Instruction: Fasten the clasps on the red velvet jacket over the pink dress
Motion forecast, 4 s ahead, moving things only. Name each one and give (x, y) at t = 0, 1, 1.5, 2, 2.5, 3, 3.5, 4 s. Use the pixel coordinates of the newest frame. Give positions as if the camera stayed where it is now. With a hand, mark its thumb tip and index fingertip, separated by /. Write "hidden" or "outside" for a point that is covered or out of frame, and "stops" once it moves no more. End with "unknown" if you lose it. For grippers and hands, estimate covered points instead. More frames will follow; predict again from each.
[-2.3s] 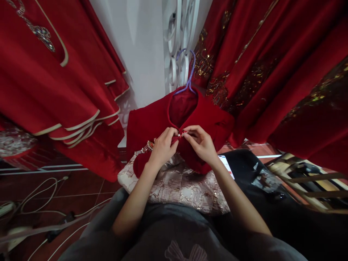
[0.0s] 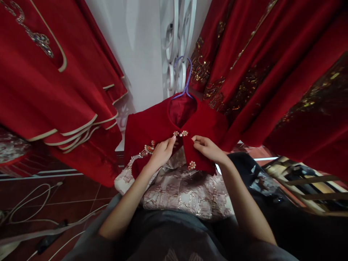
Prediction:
left hand: (175, 138)/(180, 144) (152, 148)/(153, 145) (153, 151)/(150, 148) (156, 148)/(155, 147) (160, 151)/(159, 146) (156, 150)/(157, 147) (145, 162)/(146, 157) (159, 164)/(160, 162)
right hand: (192, 146)/(191, 145) (171, 155)/(170, 152) (164, 156)/(167, 153) (163, 152)/(163, 149) (163, 149)/(160, 147) (165, 149)/(162, 147) (177, 169)/(177, 164) (178, 166)/(178, 162)

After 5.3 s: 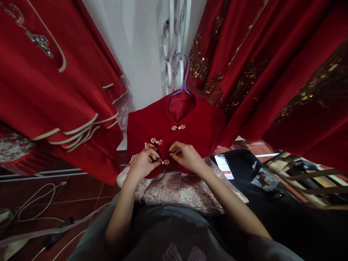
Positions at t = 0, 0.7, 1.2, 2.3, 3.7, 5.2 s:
red velvet jacket: (174, 136) (174, 137) (174, 136) (178, 137) (177, 137) (135, 152)
pink brocade dress: (176, 190) (176, 190) (176, 190) (176, 190) (176, 190) (179, 171)
left hand: (160, 163)/(159, 159) (165, 165)/(161, 163) (166, 155)/(162, 155) (171, 137)/(174, 132) (179, 126)/(179, 123) (140, 118)/(141, 105)
right hand: (172, 155)/(170, 153) (169, 165)/(168, 161) (170, 166)/(172, 163) (185, 175)/(182, 173) (178, 143)/(175, 144) unknown

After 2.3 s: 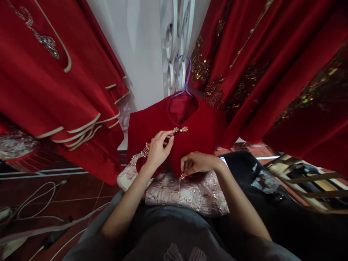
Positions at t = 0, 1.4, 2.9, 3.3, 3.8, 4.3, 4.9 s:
red velvet jacket: (178, 138) (178, 138) (136, 152) stops
pink brocade dress: (177, 193) (177, 193) (180, 172) (180, 172) (181, 179) (183, 179) (182, 176)
left hand: (172, 138)/(175, 133) (180, 126)/(180, 124) (141, 118)/(143, 105) (143, 113)/(145, 112) (154, 143)/(155, 145) (173, 139)/(171, 140) (171, 137)/(169, 138)
right hand: (185, 176)/(182, 174) (178, 143)/(176, 144) unknown

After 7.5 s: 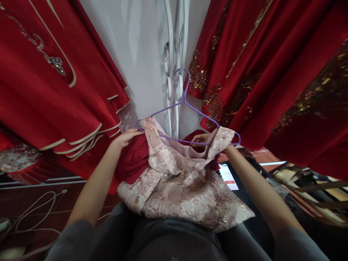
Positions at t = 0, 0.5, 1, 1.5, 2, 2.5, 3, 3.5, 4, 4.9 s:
red velvet jacket: (136, 156) (133, 155) (178, 130) (179, 132) (180, 131) (177, 140) (176, 141) (176, 141) stops
left hand: (146, 133)/(145, 133) (143, 124)/(143, 126) (139, 107)/(143, 105) (141, 127)/(136, 127) (150, 128)/(148, 133) (179, 146)/(175, 143) (175, 148)/(175, 145) (179, 150)/(179, 146) (179, 149)/(182, 148) (180, 153)/(180, 144)

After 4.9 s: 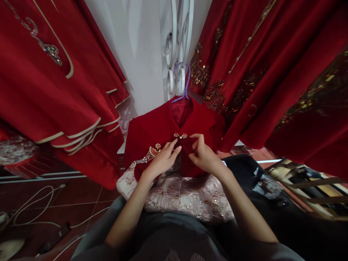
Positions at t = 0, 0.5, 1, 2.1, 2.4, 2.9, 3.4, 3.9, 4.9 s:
left hand: (180, 149)/(180, 139) (168, 151)/(170, 152) (169, 159)/(168, 159) (160, 149)/(157, 148) (162, 149)/(162, 147) (163, 151)/(162, 146) (162, 152)/(161, 148) (161, 151)/(161, 149) (150, 163)/(148, 163)
right hand: (192, 155)/(189, 138) (169, 160)/(170, 151) (167, 161)/(168, 157) (169, 152)/(172, 149) (164, 149)/(166, 146) (166, 147)/(167, 145) (166, 149)/(165, 147) (166, 148)/(164, 148) (181, 163)/(179, 156)

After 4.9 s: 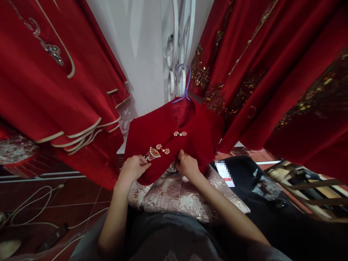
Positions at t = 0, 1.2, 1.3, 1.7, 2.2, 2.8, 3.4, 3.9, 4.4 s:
left hand: (150, 164)/(148, 163) (150, 157)/(150, 158) (150, 159)/(148, 156) (159, 169)/(157, 164) (163, 165)/(164, 158) (166, 163)/(165, 161) (162, 164)/(162, 158) (166, 167)/(162, 165) (167, 164)/(165, 164)
right hand: (181, 164)/(180, 157) (192, 173)/(192, 164) (192, 174)/(191, 164) (185, 166)/(188, 157) (168, 162)/(168, 157) (166, 160)/(166, 159) (170, 161)/(169, 160) (177, 164)/(176, 163) (169, 167)/(173, 165)

